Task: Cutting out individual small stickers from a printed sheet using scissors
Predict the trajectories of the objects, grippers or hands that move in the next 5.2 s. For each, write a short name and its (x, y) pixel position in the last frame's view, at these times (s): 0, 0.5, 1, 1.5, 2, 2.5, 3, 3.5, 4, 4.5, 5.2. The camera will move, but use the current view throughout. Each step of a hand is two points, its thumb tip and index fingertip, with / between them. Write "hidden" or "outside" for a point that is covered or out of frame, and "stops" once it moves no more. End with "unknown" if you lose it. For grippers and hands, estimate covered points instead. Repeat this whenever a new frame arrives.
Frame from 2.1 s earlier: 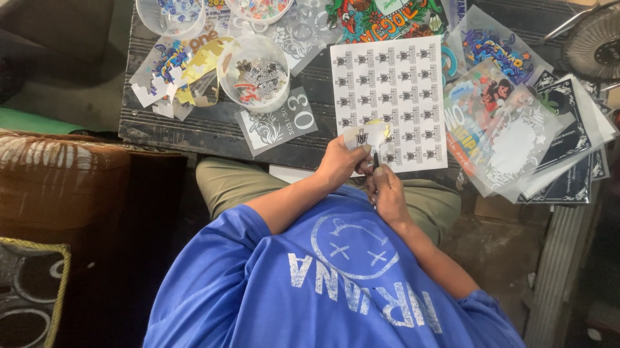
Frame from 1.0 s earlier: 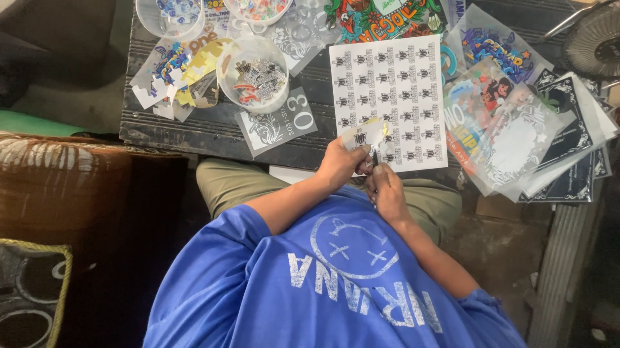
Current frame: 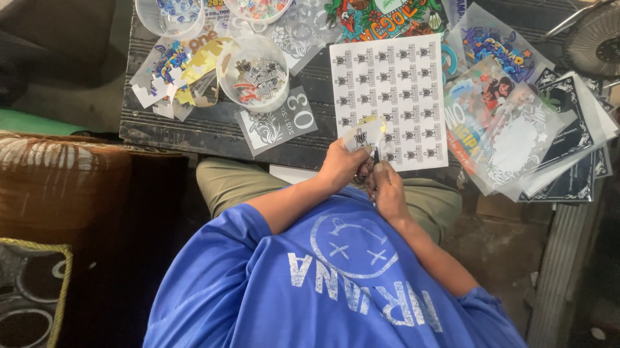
left hand: (368, 152)/(370, 155) (367, 153)/(368, 154) (363, 154)/(365, 154) (361, 159)/(362, 159) (363, 156)/(363, 158) (364, 157)/(367, 161) (374, 154)/(373, 163) (380, 152)/(375, 166) (379, 155)/(375, 159) (376, 157)/(371, 162) (366, 157)/(359, 161)
right hand: (380, 162)/(367, 177) (381, 165)/(366, 174) (379, 169)/(365, 177) (377, 175)/(363, 184) (379, 172)/(366, 180) (380, 172)/(366, 179) (383, 163)/(368, 174) (388, 162)/(372, 171) (387, 162)/(371, 171) (387, 163)/(371, 171) (385, 167)/(370, 175)

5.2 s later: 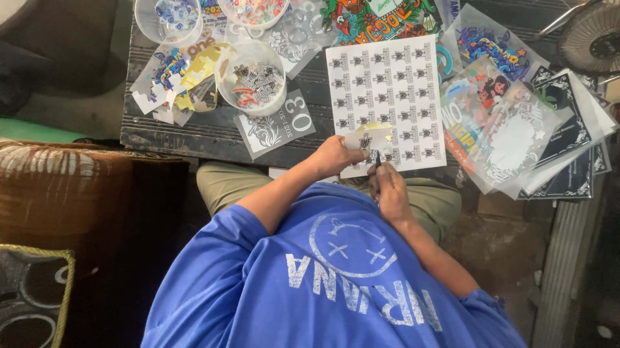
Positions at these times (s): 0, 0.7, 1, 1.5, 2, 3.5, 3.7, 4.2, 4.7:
left hand: (364, 158)/(357, 162) (369, 153)/(366, 149) (371, 153)/(366, 164) (373, 154)/(371, 158) (369, 155)/(360, 166) (367, 152)/(363, 161) (367, 144)/(364, 147) (364, 158)/(366, 155) (366, 152)/(367, 151)

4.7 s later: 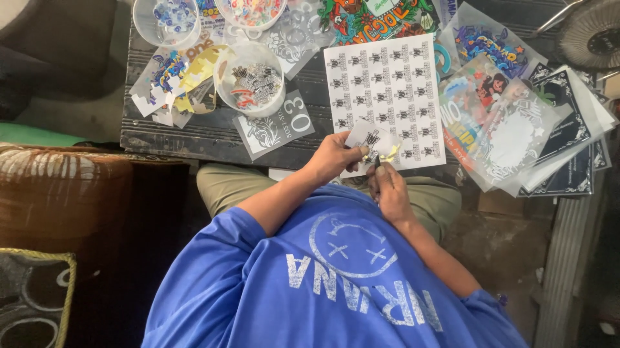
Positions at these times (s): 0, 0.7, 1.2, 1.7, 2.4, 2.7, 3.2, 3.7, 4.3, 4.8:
right hand: (383, 166)/(367, 176) (378, 169)/(365, 179) (375, 171)/(363, 181) (375, 172)/(363, 181) (375, 172)/(363, 182) (373, 172)/(362, 181) (371, 170)/(366, 190) (373, 168)/(367, 187) (378, 167)/(365, 176) (382, 166)/(367, 174)

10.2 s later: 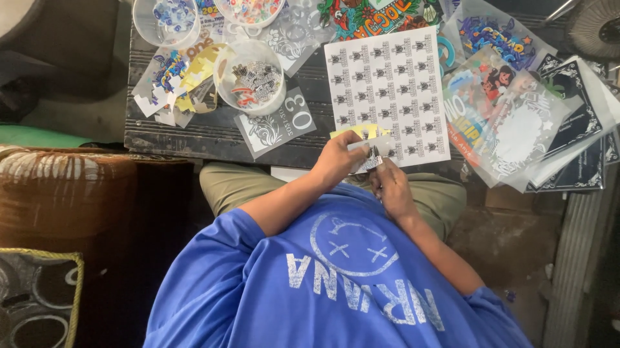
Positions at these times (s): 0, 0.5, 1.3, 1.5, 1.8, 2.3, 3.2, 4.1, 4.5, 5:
small translucent sticker sheet with black logo and gold foil: (367, 149) (367, 140) (367, 145) (370, 148) (369, 146) (369, 144) (370, 144) (372, 145) (371, 149) (349, 127)
small black-bladed scissors: (377, 178) (376, 175) (378, 184) (379, 186) (380, 186) (379, 185) (378, 189) (378, 191) (378, 186) hidden
left hand: (366, 151)/(365, 149) (361, 140)/(356, 139) (363, 149)/(364, 156) (365, 154)/(365, 159) (366, 151)/(368, 156) (366, 148)/(368, 154) (373, 152)/(371, 162) (378, 158)/(382, 158) (368, 153)/(368, 155) (465, 128)/(471, 85)
right hand: (382, 163)/(370, 177) (379, 162)/(362, 174) (383, 163)/(374, 184) (383, 163)/(376, 184) (383, 162)/(375, 180) (386, 163)/(376, 177) (385, 157)/(375, 186) (386, 157)/(374, 186) (383, 160)/(374, 184) (367, 153)/(364, 148)

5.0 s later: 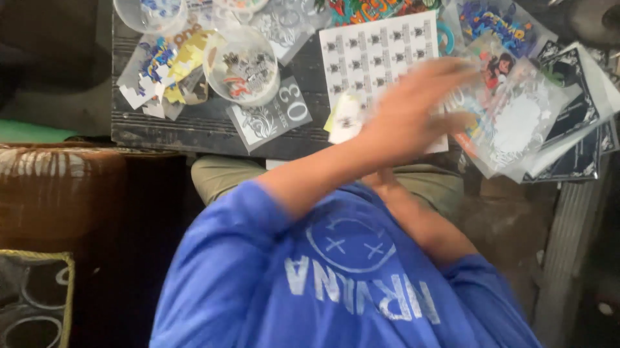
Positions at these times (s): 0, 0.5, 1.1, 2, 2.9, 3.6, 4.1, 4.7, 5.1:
small translucent sticker sheet with black logo and gold foil: (347, 118) (343, 119) (402, 50) (370, 147) (366, 145) (371, 142) stops
left hand: (468, 120)/(476, 75) (436, 205)/(425, 193) (405, 185)/(404, 189) (359, 122)/(360, 129) (360, 142)/(363, 138) (365, 135)/(369, 134) (366, 136)/(369, 134) (368, 135)/(372, 134) (370, 133)/(372, 134)
right hand: (365, 144)/(362, 140) (348, 132)/(342, 132) (398, 68)/(391, 72) (382, 154)/(373, 171) (383, 161)/(376, 185) (383, 156)/(378, 179) stops

